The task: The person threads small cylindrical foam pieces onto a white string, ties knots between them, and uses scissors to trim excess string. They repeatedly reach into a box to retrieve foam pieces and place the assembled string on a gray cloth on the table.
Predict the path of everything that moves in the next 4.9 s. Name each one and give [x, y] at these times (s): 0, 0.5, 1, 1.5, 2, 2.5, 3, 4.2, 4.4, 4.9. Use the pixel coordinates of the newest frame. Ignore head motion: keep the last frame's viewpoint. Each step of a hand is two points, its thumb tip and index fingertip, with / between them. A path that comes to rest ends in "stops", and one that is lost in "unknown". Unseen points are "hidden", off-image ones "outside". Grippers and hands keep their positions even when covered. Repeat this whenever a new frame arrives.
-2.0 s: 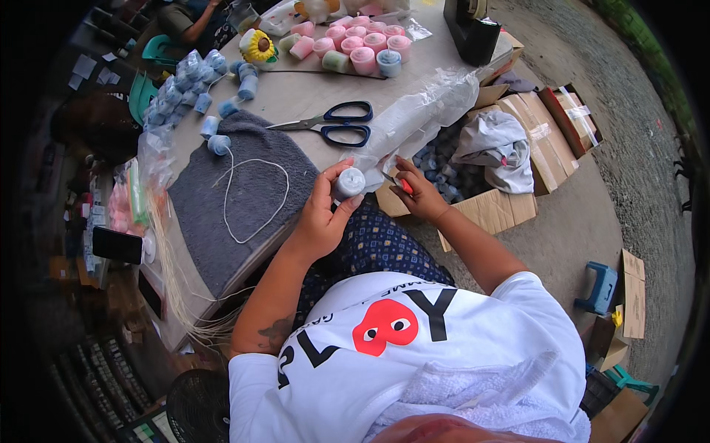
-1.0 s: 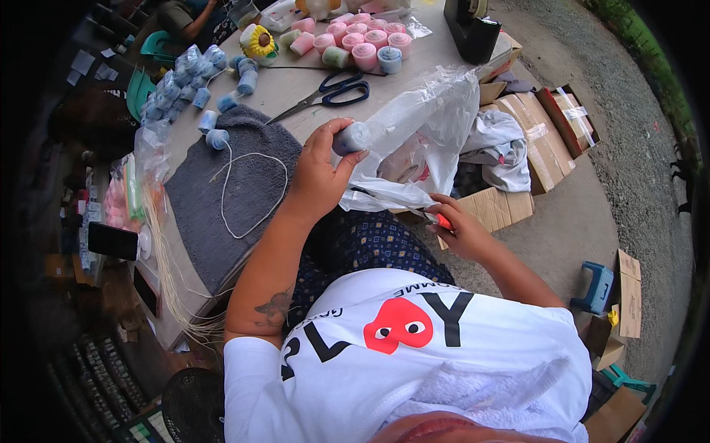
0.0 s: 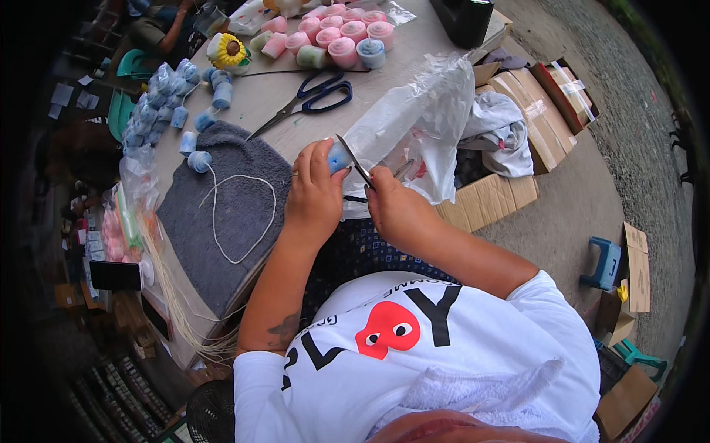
light blue cylindrical piece: [337, 158] [339, 155] [322, 157] [301, 183] [216, 259] [230, 262] [237, 263] [251, 257] stops
orange utility knife: [358, 165] [357, 169] [383, 146] [351, 178] [267, 161] stops
white string: [244, 182] [244, 182] [244, 182] [244, 182] [244, 182] [224, 262] [229, 284] [248, 289] [260, 290] [269, 290]
left hand: [339, 170]/[328, 139] [344, 170]/[329, 138] [333, 171]/[318, 140] [314, 203]/[284, 173] [215, 276]/[200, 258] [226, 295]/[203, 274] [233, 297]/[205, 276] [247, 297]/[213, 269] [248, 293]/[211, 267] [247, 297]/[208, 273]
right hand: [369, 193]/[377, 184] [377, 203]/[379, 190] [385, 172]/[395, 161] [378, 186]/[370, 147] [263, 148]/[250, 130] [257, 254]/[242, 247] [259, 273]/[244, 272] [264, 283]/[247, 282] [262, 276]/[244, 277] [263, 276]/[241, 261]

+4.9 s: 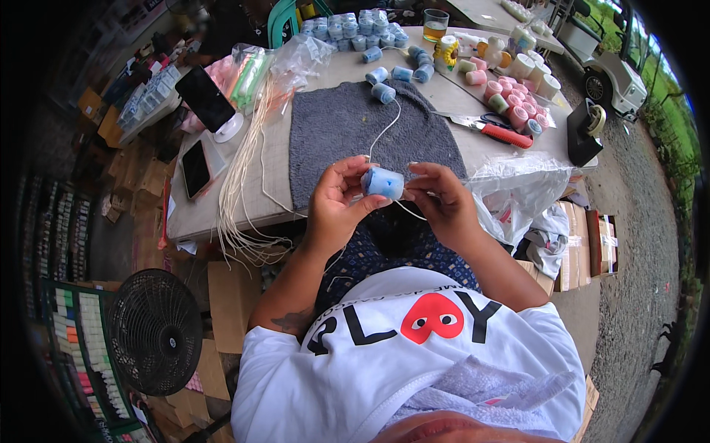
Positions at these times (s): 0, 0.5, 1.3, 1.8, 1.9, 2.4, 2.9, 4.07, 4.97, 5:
light blue cylindrical piece: [384, 184] [380, 182] [393, 189] [361, 188] [352, 135] [429, 75] [449, 86] stops
white string: [407, 208] [406, 206] [412, 214] [311, 206] [252, 194] [348, 155] [404, 149] [367, 138] [397, 149] [397, 150]
left hand: [383, 200]/[365, 157] [376, 197]/[364, 157] [392, 207]/[383, 164] [253, 206]/[255, 195] [116, 284]/[106, 246] [211, 187]/[228, 180] [354, 147]/[358, 126] [336, 146]/[337, 140] [356, 148]/[361, 143] [357, 148]/[362, 143]
right hand: [410, 195]/[412, 170] [416, 198]/[413, 170] [415, 207]/[414, 167] [375, 202]/[366, 163] [369, 144]/[353, 115] [440, 92]/[441, 67] [503, 258]/[505, 257] [491, 239]/[493, 232] [513, 240]/[513, 237] [507, 243]/[512, 238]

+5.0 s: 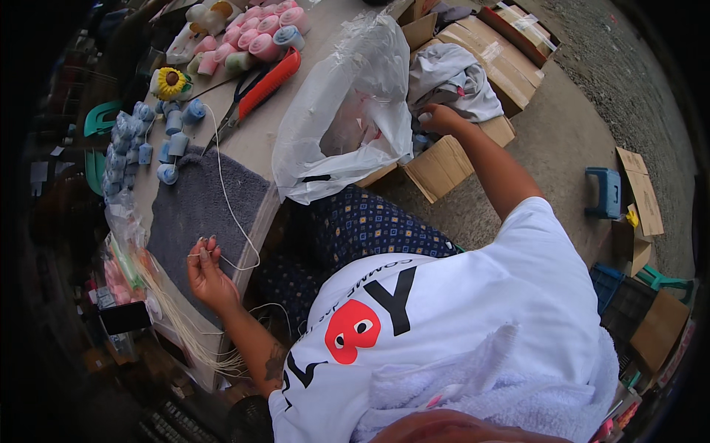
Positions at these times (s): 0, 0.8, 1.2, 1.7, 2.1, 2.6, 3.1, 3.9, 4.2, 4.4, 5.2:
white string: [227, 203] [215, 197] [212, 201] [224, 186] [213, 161] [213, 157] [212, 156] [224, 206] [223, 200] [221, 200] [217, 202]
crumpled white cloth: [454, 79] [454, 79] [454, 79] [454, 79] [454, 79] [454, 79] [454, 79] [454, 79] [457, 88] [488, 62] [447, 59]
left hand: [201, 251]/[200, 242] [321, 176]/[319, 175] [305, 179]/[303, 177] [322, 205]/[327, 195] [238, 207]/[236, 190] [241, 211]/[239, 195] [248, 206]/[246, 194] [212, 239]/[207, 232] [212, 242]/[207, 236] [212, 247]/[207, 242] [212, 251]/[208, 244]
right hand: [419, 127]/[420, 115] [390, 172]/[388, 162] [442, 160]/[448, 139] [460, 166]/[461, 152] [375, 122]/[373, 118] [383, 135]/[379, 125] [430, 152]/[405, 128] [426, 126]/[423, 112] [460, 99]/[450, 90] [520, 31]/[517, 22] [438, 51]/[428, 27]

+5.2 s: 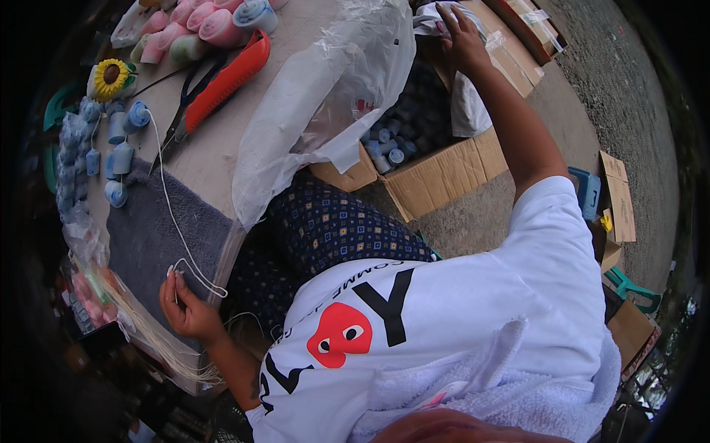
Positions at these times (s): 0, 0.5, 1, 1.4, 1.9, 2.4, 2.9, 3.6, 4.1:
white string: [174, 219] [163, 224] [154, 227] [159, 222] [163, 225] [173, 220] [178, 249] [148, 320] [171, 346]
pale blue-spotted cylindrical piece: hidden hidden hidden hidden hidden hidden [374, 147] [166, 340] [155, 348]
left hand: [176, 278]/[169, 271] [170, 289]/[164, 274] [169, 296]/[162, 279] [169, 291]/[162, 275] [169, 288]/[162, 271] [175, 290]/[168, 273] [178, 283]/[154, 276] [181, 343]/[146, 342] [156, 364]/[149, 329]
right hand: [444, 39]/[438, 11] [409, 73]/[418, 67] [407, 80]/[411, 70] [464, 97]/[466, 88] [448, 112]/[451, 101] [438, 128]/[437, 111] [381, 155]/[366, 131] [165, 342]/[158, 317] [171, 346]/[172, 341]

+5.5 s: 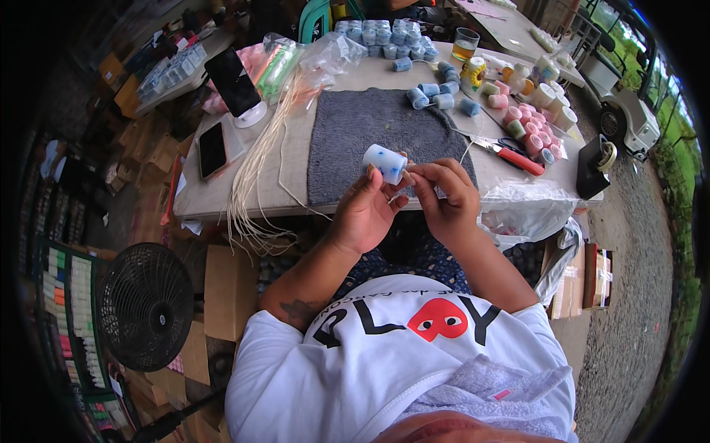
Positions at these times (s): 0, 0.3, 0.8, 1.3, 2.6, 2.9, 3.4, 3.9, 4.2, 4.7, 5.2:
white string: [464, 153] [409, 170] [412, 172] [415, 173] [418, 177] [419, 178] [464, 156] [462, 159] [432, 181] [470, 156] [469, 157]
pale blue-spotted cylindrical piece: [385, 164] [377, 160] [385, 164] [388, 165] [395, 167] [395, 167] [405, 175] [417, 178] [408, 169] [412, 171] [420, 183]
left hand: [362, 168]/[392, 155] [362, 167]/[386, 149] [374, 173]/[393, 153] [376, 175]/[394, 154] [381, 177]/[399, 157] [381, 179]/[399, 159] [408, 191]/[411, 164] [423, 193]/[417, 155] [394, 167]/[409, 152] [399, 169]/[412, 154] [427, 201]/[422, 158]
right hand: [411, 179]/[414, 169] [418, 183]/[424, 171] [419, 182]/[423, 173] [417, 184]/[419, 173] [426, 185]/[425, 178] [426, 186]/[424, 178] [429, 188]/[429, 181] [438, 191]/[439, 185] [439, 189]/[439, 181] [438, 187]/[439, 181] [436, 203]/[440, 173]

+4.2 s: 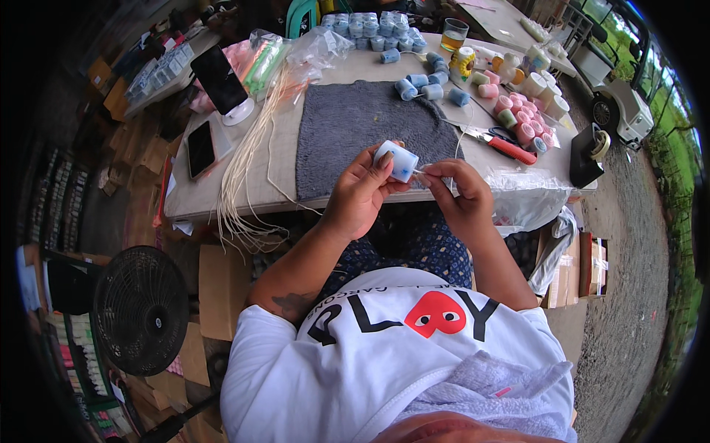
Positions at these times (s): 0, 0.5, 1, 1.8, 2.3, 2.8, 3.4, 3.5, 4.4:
light blue cylindrical piece: [458, 97] [458, 97] [458, 97] [362, 87] [323, 88] [318, 101] stops
white string: [422, 172] [460, 146] [459, 147] [556, 153] [430, 143] [442, 145] [422, 133] [423, 132] [404, 144]
pale blue-spotted cylindrical piece: [396, 161] [400, 163] [409, 174] [431, 74] [312, 75] [330, 108] stops
left hand: [382, 159]/[397, 144] [387, 161]/[401, 145] [417, 192]/[411, 149] [432, 82]/[420, 62] [308, 77]/[316, 57] [463, 199]/[474, 190] [425, 165]/[424, 160] [426, 166]/[424, 162] [445, 189]/[449, 184]
right hand: [428, 180]/[429, 172] [427, 178]/[429, 171] [426, 194]/[430, 164] [643, 255]/[639, 244] [495, 180]/[489, 184] [494, 199]/[492, 182] [511, 257]/[514, 260] [512, 256]/[515, 259] [546, 230]/[534, 209]

